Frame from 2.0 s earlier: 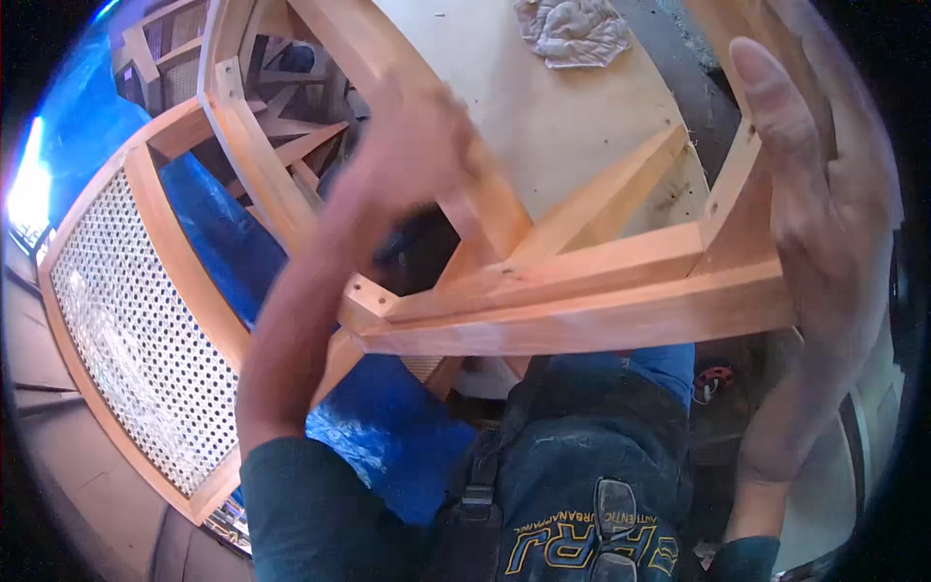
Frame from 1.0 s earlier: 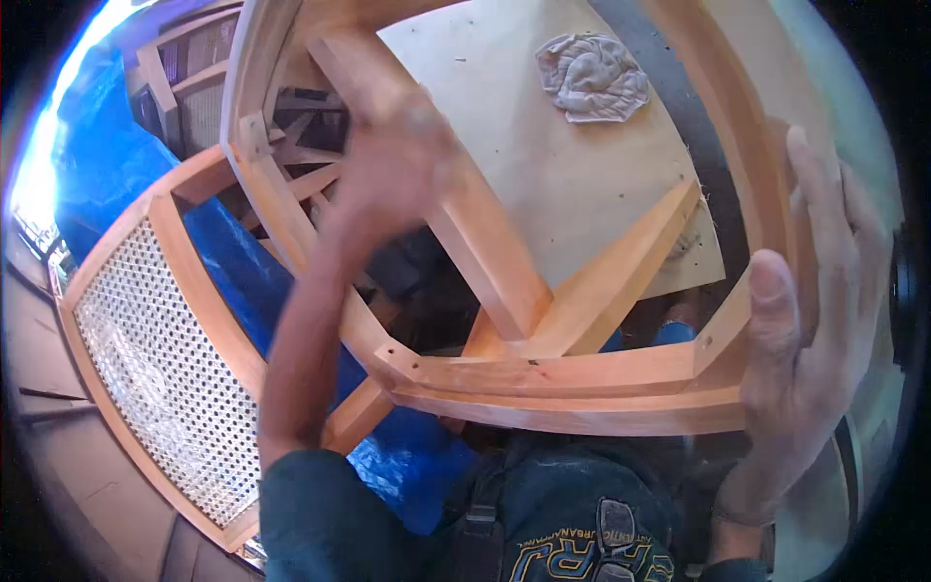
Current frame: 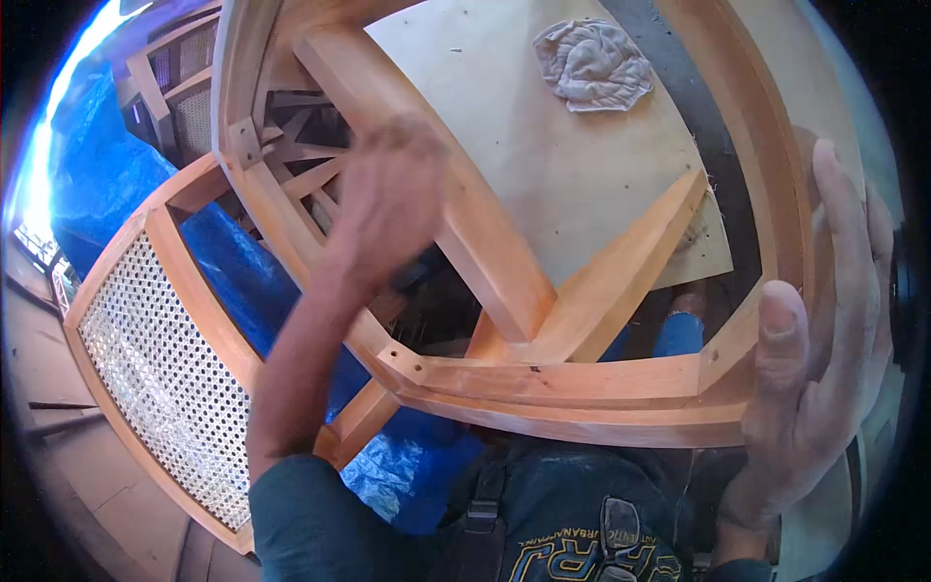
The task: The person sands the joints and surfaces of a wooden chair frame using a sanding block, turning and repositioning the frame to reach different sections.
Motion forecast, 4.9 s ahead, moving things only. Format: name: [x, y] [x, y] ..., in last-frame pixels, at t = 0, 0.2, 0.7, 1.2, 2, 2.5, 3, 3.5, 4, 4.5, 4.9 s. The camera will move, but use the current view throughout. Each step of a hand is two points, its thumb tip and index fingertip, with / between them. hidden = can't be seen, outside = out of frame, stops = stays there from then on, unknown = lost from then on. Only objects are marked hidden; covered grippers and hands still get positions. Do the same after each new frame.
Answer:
wooden chair frame with cane back: [454, 196] [422, 198] [454, 190] [454, 199] hidden hidden hidden hidden hidden [411, 271] [380, 254]
dark sanding block: hidden hidden [369, 48] [370, 44] [413, 112] [447, 171] [480, 190] [440, 181] [454, 229] [471, 290] [487, 348]
left hand: [412, 147]/[410, 129] [381, 87]/[378, 81] [366, 64]/[364, 60] [354, 66]/[356, 53] [423, 129]/[415, 123] [485, 198]/[476, 186] [497, 239]/[491, 226] [475, 224]/[469, 194] [382, 116]/[364, 103] [407, 187]/[423, 176] [441, 343]/[476, 305]
right hand: [773, 286]/[819, 150] [761, 281]/[812, 153] [766, 268]/[817, 153] [762, 286]/[826, 193] unknown

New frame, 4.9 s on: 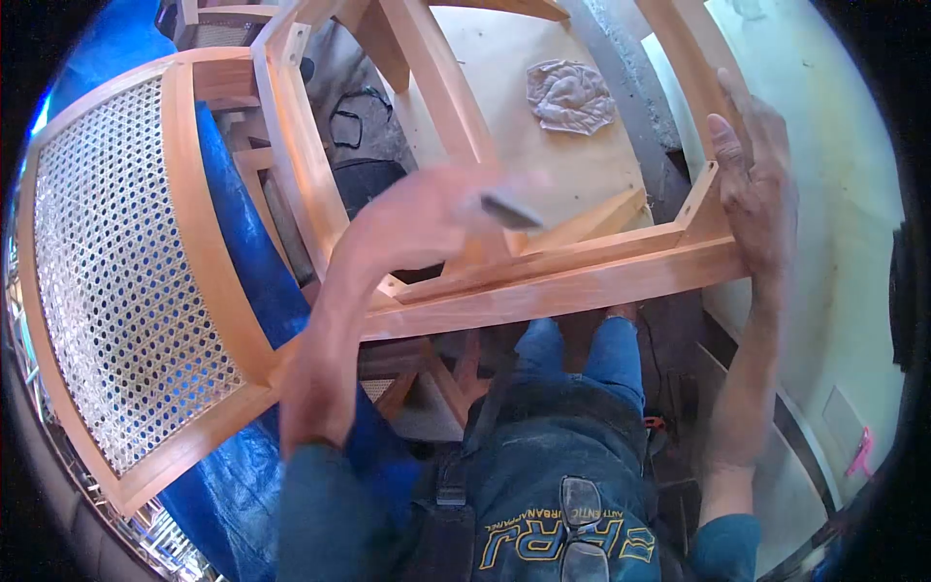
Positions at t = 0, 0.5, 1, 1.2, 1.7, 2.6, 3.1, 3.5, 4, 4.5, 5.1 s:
wooden chair frame with cane back: [451, 109] [440, 122] [457, 115] [471, 135] [419, 61] [424, 58] [421, 53] [431, 61] stops
dark sanding block: [509, 212] [556, 193] [552, 195] [505, 112] [425, 28] outside outside [428, 8] [421, 3] outside [427, 7]
left hand: [467, 205]/[510, 171] [499, 199]/[498, 146] [405, 84]/[442, 89] [415, 72]/[441, 77] [409, 65]/[420, 68] [411, 64]/[431, 75] [406, 49]/[432, 72] [415, 65]/[434, 78] [412, 57]/[435, 72] [410, 61]/[435, 75] [416, 64]/[436, 80]
right hand: [725, 120]/[727, 75] [570, 179]/[561, 128] [563, 192]/[546, 147] [511, 104]/[504, 89] [418, 27]/[425, 20] [421, 3]/[424, 3] [425, 3]/[424, 2] [428, 8]/[428, 9] [423, 3]/[423, 3] outside [442, 8]/[439, 7]

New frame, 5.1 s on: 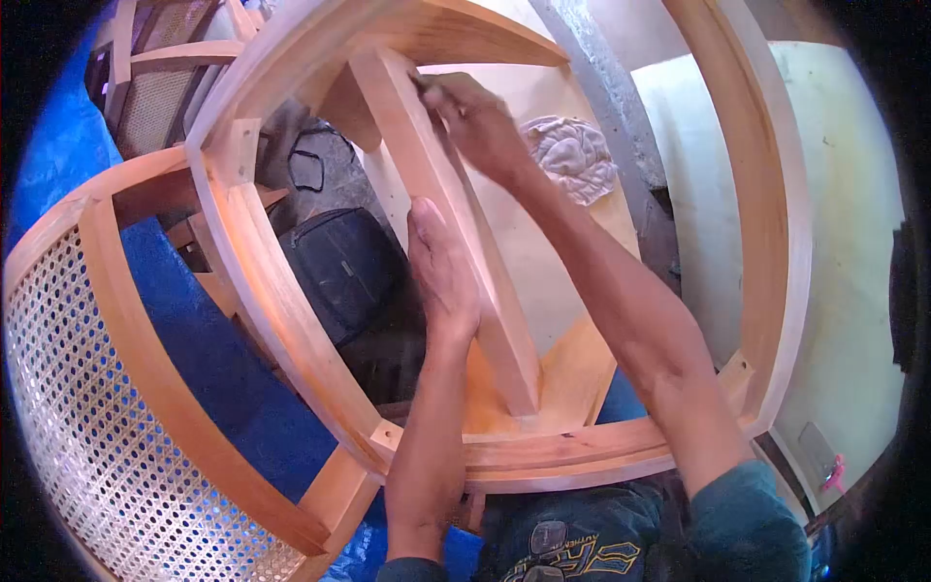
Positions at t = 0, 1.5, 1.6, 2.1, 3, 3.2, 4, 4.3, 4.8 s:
dark sanding block: [420, 81] [378, 58] [388, 76] [386, 70] [388, 71] [386, 91] [446, 167] [386, 87] [409, 108]
left hand: [421, 202]/[440, 199] [414, 202]/[438, 198] [412, 205]/[434, 198] [410, 203]/[433, 198] [412, 202]/[436, 194] [408, 210]/[437, 205] stops
right hand: [444, 87]/[437, 80] [394, 83]/[386, 64] [403, 100]/[394, 85] [396, 86]/[395, 69] [391, 81]/[385, 57] [401, 114]/[399, 95] [438, 175]/[443, 142] [390, 109]/[392, 85] [419, 132]/[419, 109]

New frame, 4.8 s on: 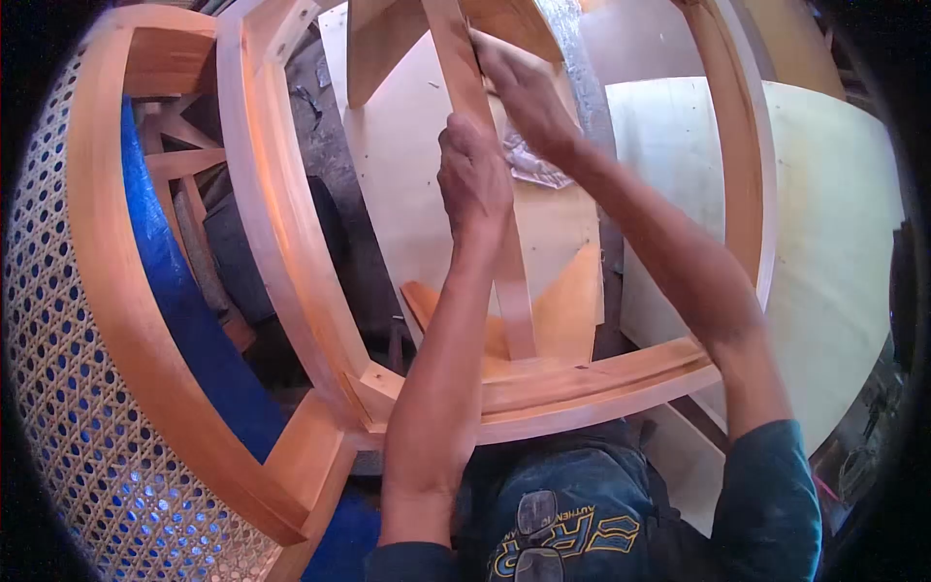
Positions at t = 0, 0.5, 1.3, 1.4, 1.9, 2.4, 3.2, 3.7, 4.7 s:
wooden chair frame with cane back: [471, 108] [469, 107] [468, 103] [470, 106] [470, 109] [470, 107] [533, 227] [574, 216] [548, 370]
dark sanding block: [474, 41] [480, 67] [490, 92] [516, 181] [469, 30] [575, 107] [730, 322] [722, 344] [682, 334]
left hand: [456, 116]/[467, 132] [456, 118]/[469, 135] [456, 115]/[466, 129] [455, 115]/[466, 129] [454, 114]/[465, 127] [452, 113]/[462, 126] [458, 114]/[472, 120] [522, 200]/[464, 191] [537, 397]/[522, 389]
right hand: [487, 59]/[474, 48] [485, 65]/[472, 54] [497, 99]/[481, 94] [523, 172]/[504, 163] [478, 48]/[460, 47] [467, 19]/[448, 16] [731, 347]/[733, 315] [718, 360]/[737, 338] [691, 348]/[692, 327]

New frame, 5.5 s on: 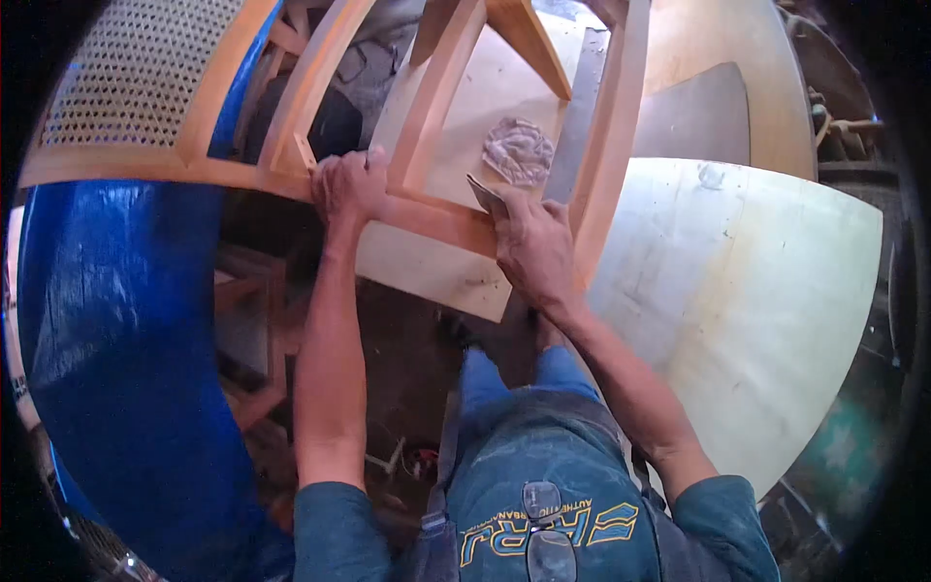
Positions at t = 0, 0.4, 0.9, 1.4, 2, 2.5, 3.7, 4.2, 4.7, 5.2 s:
wooden chair frame with cane back: [432, 95] [432, 90] [406, 92] [407, 92] [411, 97] [406, 116] [400, 137] [403, 141] [399, 135] [397, 121]
dark sanding block: [487, 196] [484, 204] [483, 203] [547, 97] [561, 74] [552, 97] [453, 184] [437, 160] [464, 125] [492, 91]
left hand: [380, 149]/[369, 169] [376, 149]/[368, 167] [371, 152]/[367, 166] [369, 155]/[365, 166] [339, 167]/[318, 147] [334, 174]/[277, 196] [330, 167]/[317, 180] [327, 164]/[315, 178] [323, 172]/[312, 187] [321, 159]/[309, 176]
right hand: [504, 214]/[503, 199] [500, 226]/[498, 205] [488, 218]/[487, 207] [566, 105]/[543, 94] [573, 70]/[562, 65] [561, 79]/[550, 85] [478, 168]/[455, 189] [460, 133]/[446, 150] [444, 46]/[431, 52] [494, 82]/[492, 85]

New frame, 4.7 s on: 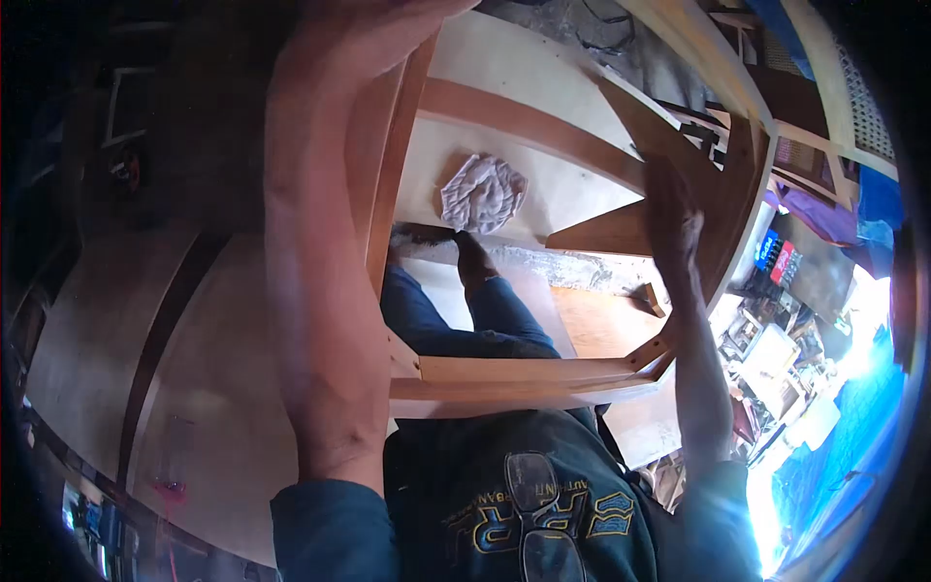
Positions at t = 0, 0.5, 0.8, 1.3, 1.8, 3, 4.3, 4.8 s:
wooden chair frame with cane back: [531, 128] [560, 134] [567, 142] [579, 141] [579, 138] [580, 145] [539, 130] [530, 125]
dark sanding block: [529, 184] [575, 224] [633, 237] [643, 211] [613, 190] [635, 201] [626, 195] [583, 175]
right hand: [649, 180]/[645, 164] [587, 231]/[582, 223] [652, 229]/[640, 225] [670, 207]/[669, 196] [633, 193]/[636, 178] [643, 197]/[650, 187] [618, 186]/[610, 183] [583, 177]/[587, 172]

